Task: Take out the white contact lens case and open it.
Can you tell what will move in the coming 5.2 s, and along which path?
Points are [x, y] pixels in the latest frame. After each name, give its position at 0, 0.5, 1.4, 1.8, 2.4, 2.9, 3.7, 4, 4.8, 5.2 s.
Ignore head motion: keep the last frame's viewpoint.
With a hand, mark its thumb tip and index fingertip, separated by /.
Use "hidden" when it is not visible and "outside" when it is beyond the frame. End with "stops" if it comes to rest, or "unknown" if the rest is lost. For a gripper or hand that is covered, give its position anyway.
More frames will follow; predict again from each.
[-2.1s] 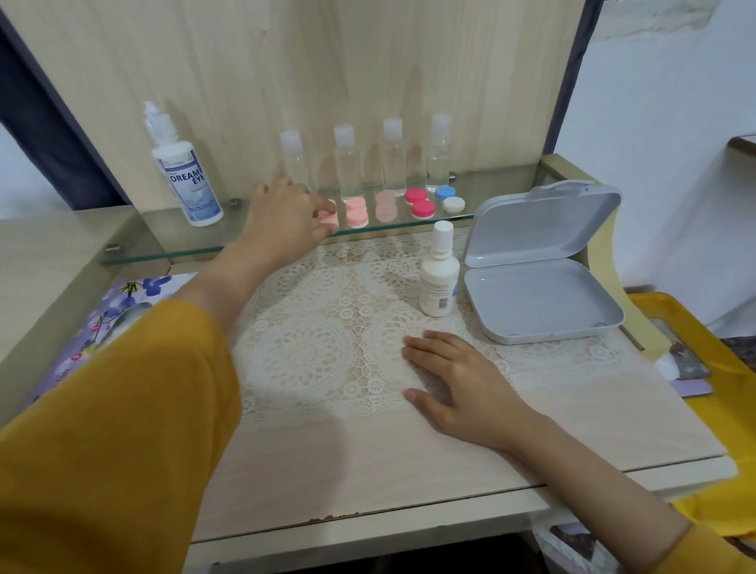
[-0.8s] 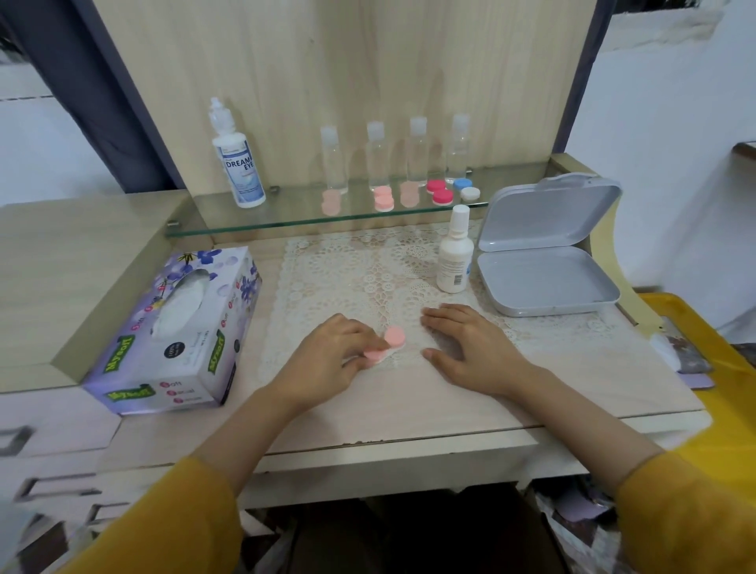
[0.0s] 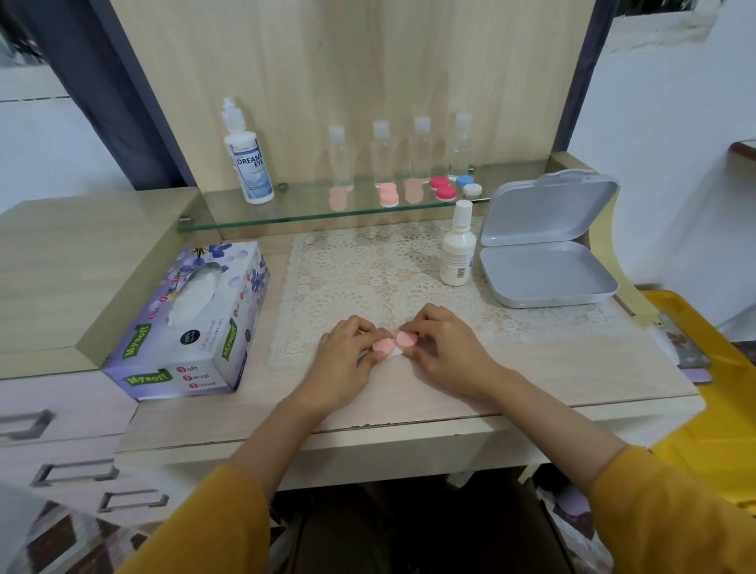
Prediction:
white contact lens case base: [395, 349] [393, 347] [389, 345] [392, 344] [396, 345] [395, 346] [394, 345] [396, 344] [398, 343] [453, 305]
pink lens case cap: [383, 346] [380, 343] [372, 338] [349, 353] stops
pink lens case cap: [405, 338] [405, 339] [405, 339] [405, 340] [407, 339] [408, 338] [410, 335] [431, 337] stops
left hand: [382, 347]/[392, 332] [388, 351]/[389, 314] [388, 350]/[380, 332] [380, 364]/[364, 326] [393, 347]/[388, 336] [388, 347]/[386, 334] [386, 346]/[386, 334] [387, 346]/[385, 333] [390, 352]/[383, 325] [411, 344]/[400, 314]
right hand: [402, 344]/[397, 335] [401, 347]/[399, 339] [400, 346]/[398, 337] [402, 345]/[398, 334] [397, 348]/[409, 337] [395, 352]/[410, 338] [408, 338]/[393, 330] [425, 344]/[422, 326] [402, 348]/[403, 334] [460, 313]/[460, 296]

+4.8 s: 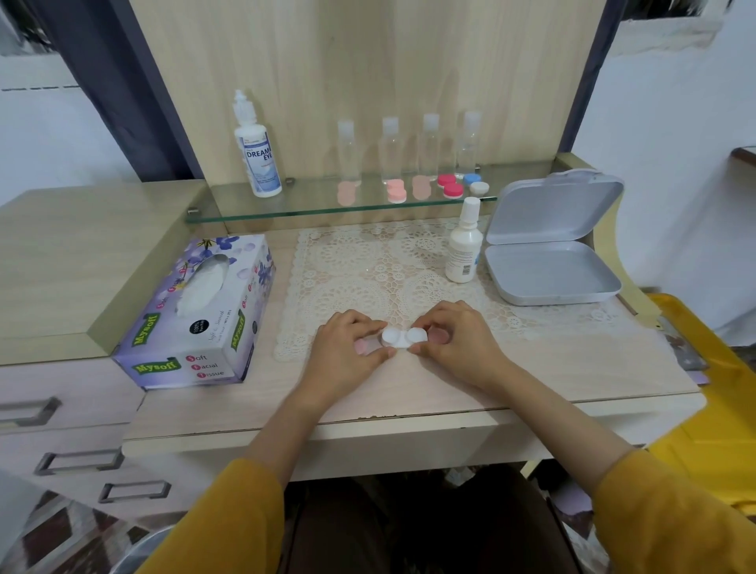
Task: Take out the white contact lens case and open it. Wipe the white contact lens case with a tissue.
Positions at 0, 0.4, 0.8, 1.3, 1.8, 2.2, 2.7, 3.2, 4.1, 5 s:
white contact lens case base: [404, 337] [459, 301] [552, 267] [557, 261] [557, 267] [555, 267] [552, 264] [491, 273] [393, 340] [392, 340]
left hand: [396, 346]/[389, 320] [418, 338]/[406, 310] [472, 334]/[454, 308] [465, 329]/[451, 309] [460, 326]/[449, 308] [455, 325]/[448, 306] [458, 323]/[449, 306] [416, 299]/[414, 293] [313, 309]/[322, 291] [197, 281]/[205, 281]
right hand: [408, 342]/[409, 329] [466, 309]/[466, 293] [554, 276]/[561, 263] [558, 272]/[552, 252] [568, 282]/[545, 262] [565, 280]/[544, 261] [553, 279]/[546, 258] [498, 278]/[498, 258] [395, 338]/[394, 333] [397, 341]/[398, 332]

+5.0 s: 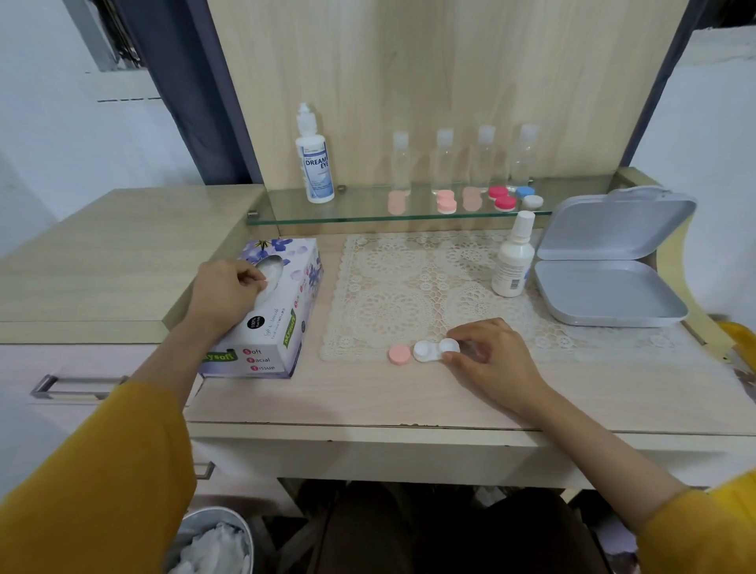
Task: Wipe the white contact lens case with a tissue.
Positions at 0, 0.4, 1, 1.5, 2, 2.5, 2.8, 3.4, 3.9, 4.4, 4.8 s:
white contact lens case base: [436, 349] [437, 349] [437, 350] [440, 349] [441, 349] [441, 349] [447, 339] [436, 333] [444, 335] [450, 344] [449, 349]
white tissue: [267, 278] [288, 262] [296, 300] [294, 289] [317, 275] [369, 316] [384, 331] [410, 351] [429, 352] [434, 356] [437, 360]
left hand: [254, 279]/[261, 280] [277, 243]/[277, 245] [297, 288]/[291, 289] [283, 291]/[275, 268] [298, 272]/[299, 270] [346, 302]/[367, 305] [378, 319]/[376, 317] [404, 326]/[410, 306] [432, 341]/[430, 338] [429, 339]/[427, 336] [426, 356]/[430, 334]
right hand: [441, 351]/[442, 342] [442, 356]/[442, 343] [442, 356]/[439, 340] [445, 355]/[441, 338] [446, 355]/[441, 340] [445, 354]/[446, 341] [456, 345]/[455, 328] [440, 340]/[439, 321] [447, 344]/[448, 323] [450, 349]/[447, 336] [454, 353]/[447, 342]

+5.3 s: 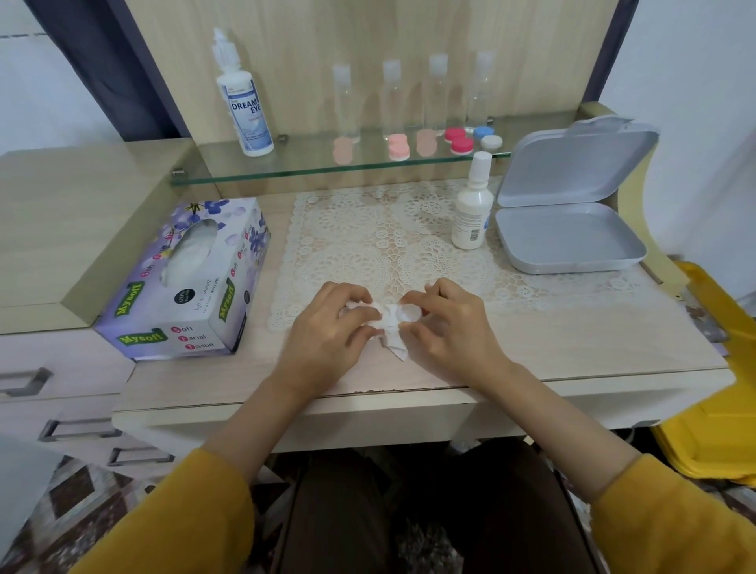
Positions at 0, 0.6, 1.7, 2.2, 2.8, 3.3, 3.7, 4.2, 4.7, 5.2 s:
white contact lens case base: [399, 314] [400, 313] [397, 315] [403, 307] [398, 298] [386, 295] [371, 281] [377, 301] [383, 313] [385, 317]
white tissue: [389, 329] [389, 331] [386, 330] [386, 326] [399, 324] [387, 318] [407, 308] [409, 299] [401, 333] [401, 337]
left hand: [374, 316]/[373, 311] [374, 315]/[377, 305] [368, 318]/[370, 313] [369, 315]/[372, 301] [384, 308]/[389, 286] [382, 308]/[383, 286] [373, 307]/[365, 275] [377, 319]/[374, 286] [380, 326]/[378, 299] [381, 331]/[381, 305]
right hand: [407, 321]/[398, 303] [406, 318]/[398, 303] [404, 321]/[394, 305] [408, 311]/[400, 300] [401, 302]/[402, 283] [386, 307]/[399, 297] [422, 300]/[425, 293] [403, 297]/[404, 297] [404, 317]/[399, 305] [412, 330]/[406, 317]

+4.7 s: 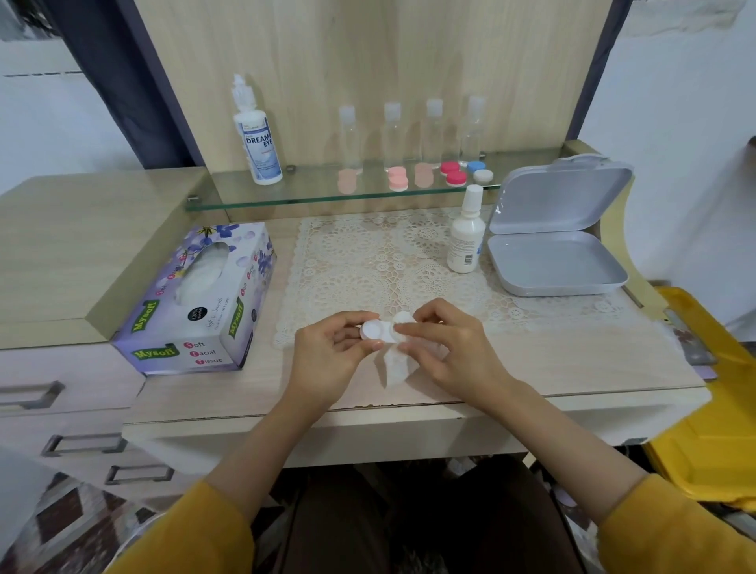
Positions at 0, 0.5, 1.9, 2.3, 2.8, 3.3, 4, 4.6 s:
white contact lens case base: [383, 331] [384, 336] [384, 337] [384, 338] [381, 318] [389, 325] [411, 305] [409, 332]
white tissue: [399, 350] [399, 355] [399, 354] [400, 353] [408, 344] [402, 349] [387, 347] [384, 345]
left hand: [380, 344]/[378, 318] [381, 349]/[381, 324] [382, 351]/[381, 326] [383, 350]/[382, 326] [378, 322]/[373, 306] [403, 347]/[404, 323] [376, 341]/[374, 339] [388, 337]/[385, 313]
right hand: [403, 336]/[398, 324] [410, 348]/[404, 335] [413, 352]/[407, 339] [413, 350]/[405, 339] [415, 329]/[408, 299] [403, 326]/[397, 310] [418, 314]/[418, 293] [416, 332]/[411, 321]

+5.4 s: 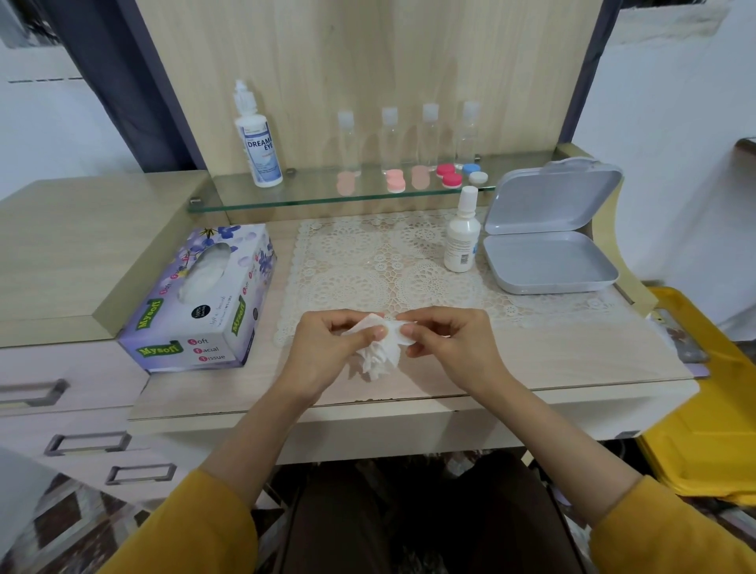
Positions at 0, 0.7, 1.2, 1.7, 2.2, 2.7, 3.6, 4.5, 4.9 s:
white contact lens case base: [398, 329] [398, 326] [393, 314] [381, 315] [385, 325] [377, 325] [383, 323] [397, 323] hidden
white tissue: [379, 343] [385, 344] [390, 339] [416, 331] [405, 337] [400, 337] [412, 332] [447, 317] [394, 321]
left hand: [383, 332]/[384, 316] [391, 329]/[385, 325] [389, 320]/[387, 301] [374, 316]/[373, 299] [385, 324]/[385, 309] [375, 320]/[378, 309] [383, 315]/[387, 305] [392, 324]/[398, 309] [341, 330]/[344, 309]
right hand: [403, 328]/[398, 314] [403, 326]/[399, 315] [391, 341]/[411, 345] [420, 326]/[429, 327] [410, 330]/[420, 318] [401, 328]/[403, 319] [416, 320]/[413, 316] [455, 313]/[460, 334] [405, 317]/[400, 313]

